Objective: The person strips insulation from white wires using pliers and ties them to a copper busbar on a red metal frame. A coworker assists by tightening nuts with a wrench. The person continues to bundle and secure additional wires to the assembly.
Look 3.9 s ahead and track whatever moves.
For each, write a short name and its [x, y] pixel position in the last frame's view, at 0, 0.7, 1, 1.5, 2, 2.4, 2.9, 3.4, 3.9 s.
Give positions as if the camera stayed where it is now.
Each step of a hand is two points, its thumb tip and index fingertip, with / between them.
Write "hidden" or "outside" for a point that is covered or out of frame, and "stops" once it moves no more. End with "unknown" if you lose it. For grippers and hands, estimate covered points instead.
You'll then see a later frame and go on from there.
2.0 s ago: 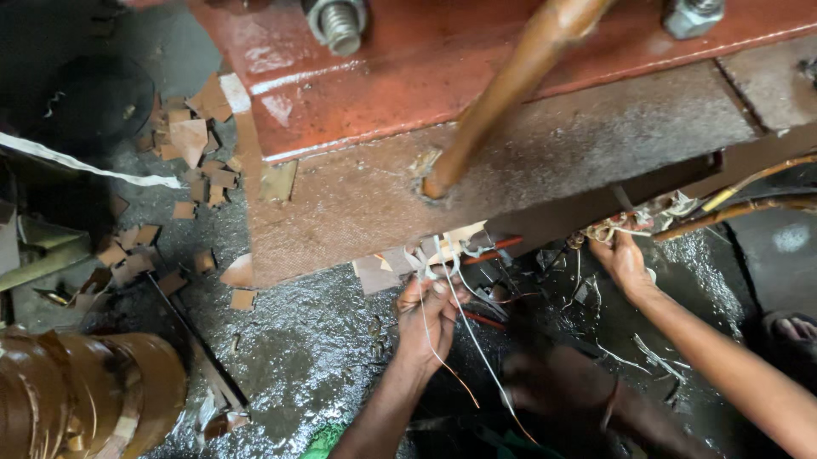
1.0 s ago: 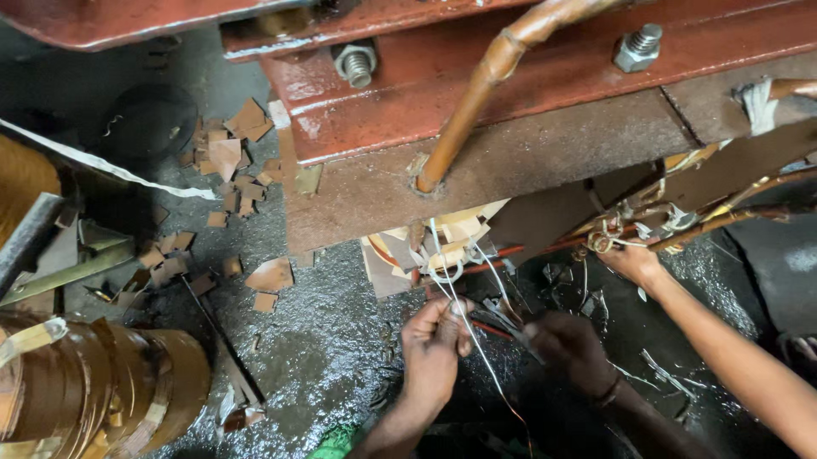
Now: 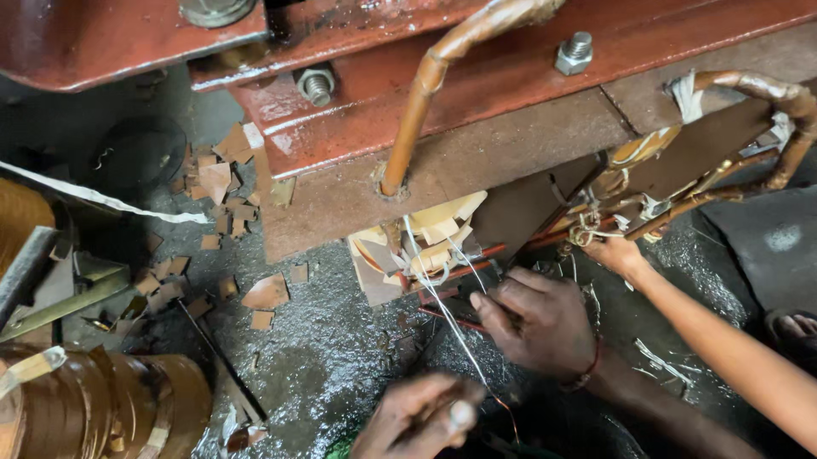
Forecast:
long white insulating sleeving: hidden outside outside outside outside outside [474, 448] [475, 404] [486, 380]
left hand: [461, 411]/[474, 394] outside outside outside outside [457, 456]/[472, 458] [476, 451]/outside [467, 417]/[480, 414] [479, 393]/[490, 402]
right hand: [480, 305]/[501, 308] [527, 405]/[532, 395] outside/[507, 434] outside outside [476, 431]/[468, 373] [474, 419]/[472, 380] [516, 361]/[518, 344] [528, 340]/[527, 323]

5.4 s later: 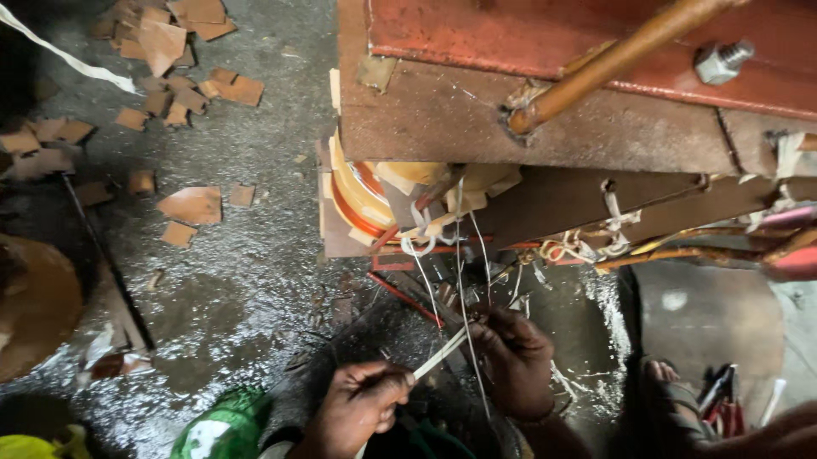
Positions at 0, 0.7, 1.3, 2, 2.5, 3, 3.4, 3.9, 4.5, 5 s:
green-handled cutting pliers: [428, 435] [434, 421] [438, 411] [439, 405] [436, 408] [439, 417] [438, 439] [436, 439] [435, 443] outside
long white insulating sleeving: [424, 367] [403, 368] [393, 368] [395, 372] [397, 377] [397, 386] [401, 400] [397, 401] [388, 420] [396, 442]
left hand: [405, 384]/[412, 386] [389, 382]/[394, 379] [383, 380]/[388, 377] [391, 383]/[395, 370] [391, 393]/[397, 375] [394, 402]/[396, 380] [386, 427]/[405, 418] [385, 432]/[406, 406] [384, 438]/[406, 405] outside/[415, 437]
right hand: [479, 329]/[476, 312] [429, 421]/[421, 401] [446, 431]/[445, 402] [446, 435]/[442, 406] [440, 440]/[434, 410] [448, 441]/[436, 401] outside/[449, 453] [448, 458]/[448, 449] [530, 231]/[539, 249] [530, 236]/[538, 242]

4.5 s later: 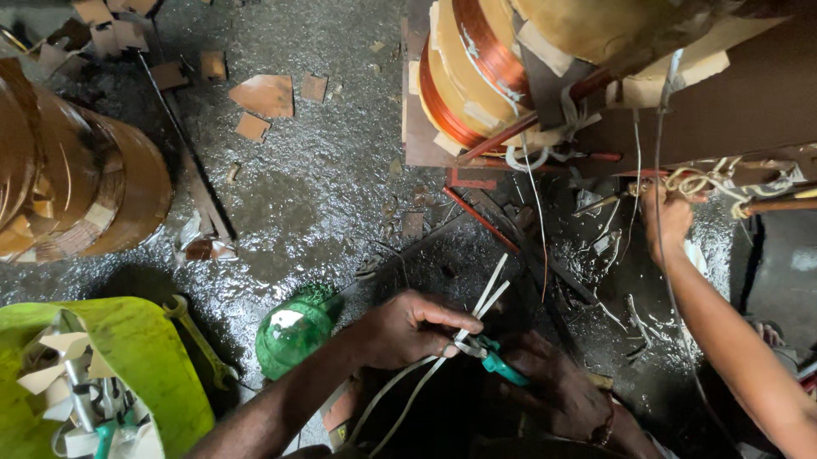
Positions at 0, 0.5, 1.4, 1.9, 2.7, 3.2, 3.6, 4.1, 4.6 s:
green-handled cutting pliers: [497, 363] [500, 379] [486, 399] [479, 405] [470, 395] [479, 398] [478, 364] [509, 387] hidden
long white insulating sleeving: [460, 339] [465, 361] [456, 375] [455, 379] [444, 378] [451, 382] [397, 418] [463, 335] [463, 335]
short white sleeve piece: hidden hidden hidden hidden hidden hidden [435, 289] [454, 364] [456, 308]
short white sleeve piece: hidden hidden hidden hidden hidden hidden [439, 301] [456, 375] [484, 275]
thin white-wrapped copper lead wire: [638, 166] [638, 166] [638, 166] [638, 166] [638, 166] [638, 166] [638, 166] [638, 166] [599, 182]
left hand: [454, 354]/[478, 328] [456, 379]/[484, 358] [444, 392]/[476, 364] [442, 397]/[472, 367] [432, 391]/[466, 355] [437, 395]/[471, 357] [418, 369]/[441, 324] [449, 333]/[457, 326] [509, 232]/[516, 232]
right hand: [649, 155]/[651, 179] [649, 161]/[656, 170] [662, 177]/[669, 175] [585, 217]/[555, 201] [537, 171]/[543, 170] [526, 162]/[537, 162] [534, 170]/[544, 154] [582, 255]/[558, 246] [595, 178]/[553, 174]

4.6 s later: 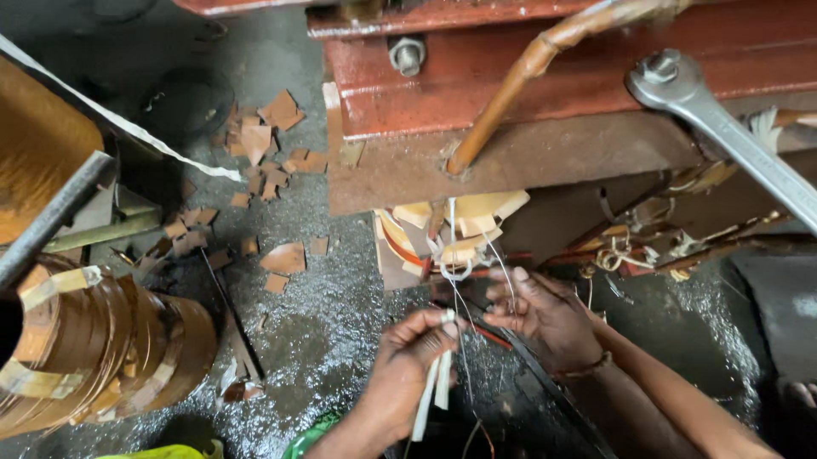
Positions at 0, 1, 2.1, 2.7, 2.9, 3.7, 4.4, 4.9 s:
short white sleeve piece: [425, 400] [432, 410] [471, 355] [454, 383] [447, 402] [480, 330] [471, 315] [469, 316]
short white sleeve piece: [444, 367] [509, 371] [518, 314] [515, 306] [515, 304] [512, 249] stops
thin white-wrapped copper lead wire: [507, 278] [500, 277] [482, 283] [479, 280] [480, 281] [476, 265] [473, 256] [471, 254]
left hand: [456, 328]/[462, 327] [445, 340]/[464, 345] [477, 362]/[473, 350] [477, 360]/[475, 351] [476, 354]/[475, 349] [482, 280]/[486, 283] [477, 275]/[485, 275] [469, 265]/[484, 273]
right hand: [527, 273]/[498, 275] [504, 378]/[500, 345] [489, 310]/[478, 300] [480, 314]/[472, 301] [481, 313]/[473, 300] [471, 248]/[462, 247] [481, 246]/[476, 260] [484, 246]/[476, 258]

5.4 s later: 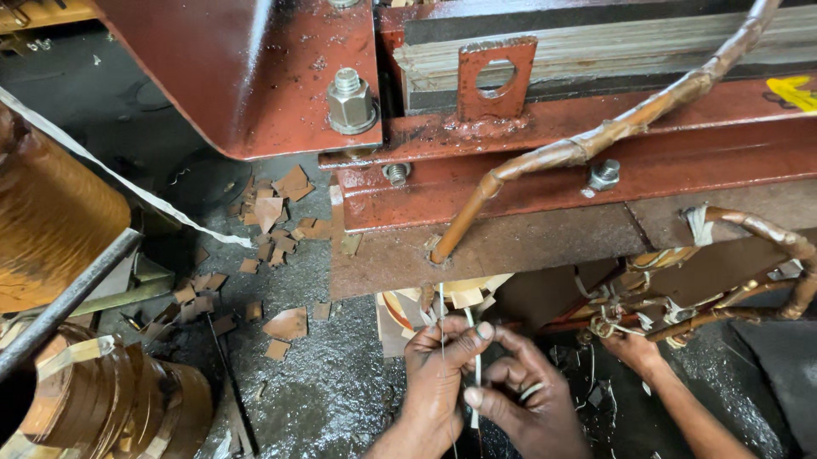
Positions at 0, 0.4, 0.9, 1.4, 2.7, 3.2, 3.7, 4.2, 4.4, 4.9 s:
short white sleeve piece: [476, 372] [484, 351] [480, 335] stops
short white sleeve piece: [530, 391] [540, 375] [540, 405] [531, 410] outside outside outside outside outside [473, 414]
thin white-wrapped copper lead wire: [456, 371] [456, 371] [456, 371] [456, 371] [456, 371] [453, 379] [453, 390] [451, 388] [449, 383] [442, 363]
thin white-wrapped copper lead wire: [475, 344] [484, 351] [490, 365] [483, 363] stops
left hand: [484, 331]/[473, 334] [481, 343]/[485, 337] [486, 353]/[497, 351] [461, 316]/[474, 331] [464, 455]/[469, 452] [449, 438]/[452, 424] outside outside [465, 437]/[473, 428] [461, 381]/[471, 384]
right hand: [475, 390]/[490, 327] [497, 362]/[500, 320] [496, 393]/[479, 395] [489, 399]/[476, 397] outside/[492, 421] [470, 384]/[460, 388] [477, 442]/[468, 426] [472, 440]/[462, 422] [466, 386]/[452, 379] [442, 344]/[433, 348]

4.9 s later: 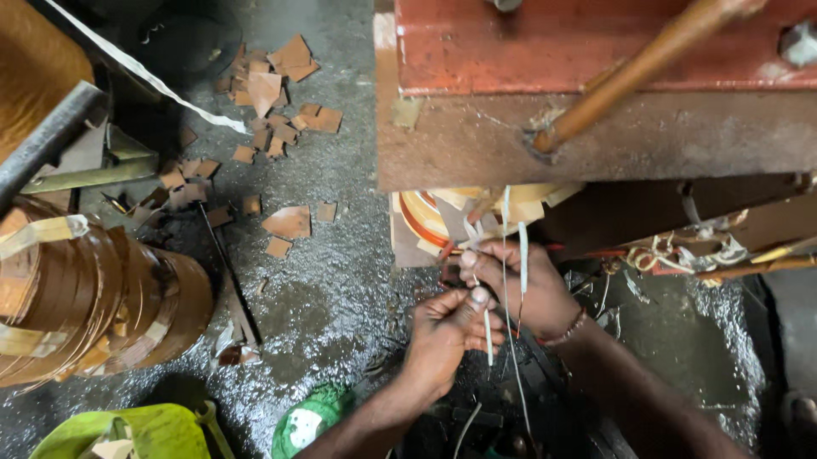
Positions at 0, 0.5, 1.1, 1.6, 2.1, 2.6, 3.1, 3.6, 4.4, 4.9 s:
short white sleeve piece: [523, 258] [523, 258] [523, 258] [523, 258] [523, 258] [523, 258] [523, 258] [523, 258] [510, 242] [510, 244]
short white sleeve piece: [488, 331] [474, 313] [483, 278] [478, 259] [512, 264] [522, 265] [498, 259] [466, 254] [465, 249] [479, 237]
thin white-wrapped copper lead wire: [477, 283] [473, 272] [488, 295] [500, 291] [532, 273] [548, 282] [520, 289] [480, 291] [488, 286] [526, 272]
thin white-wrapped copper lead wire: [523, 287] [523, 287] [523, 287] [523, 287] [523, 287] [523, 287] [523, 287] [523, 287] [499, 263] [509, 257]
left hand: [479, 299]/[488, 302] [475, 285]/[488, 283] [486, 256]/[477, 259] [481, 273]/[489, 264] [507, 247]/[508, 249] [520, 269]/[531, 264] [497, 266]/[495, 249] [468, 264]/[472, 255] [480, 263]/[488, 257] [495, 243]/[507, 259]
right hand: [466, 260]/[454, 264] [477, 256]/[459, 261] [487, 304]/[494, 255] [513, 298]/[511, 264] [567, 292]/[561, 282] [576, 304]/[568, 293] [546, 329]/[543, 319] [557, 281]/[533, 273] [494, 265]/[489, 260] [521, 230]/[517, 229]

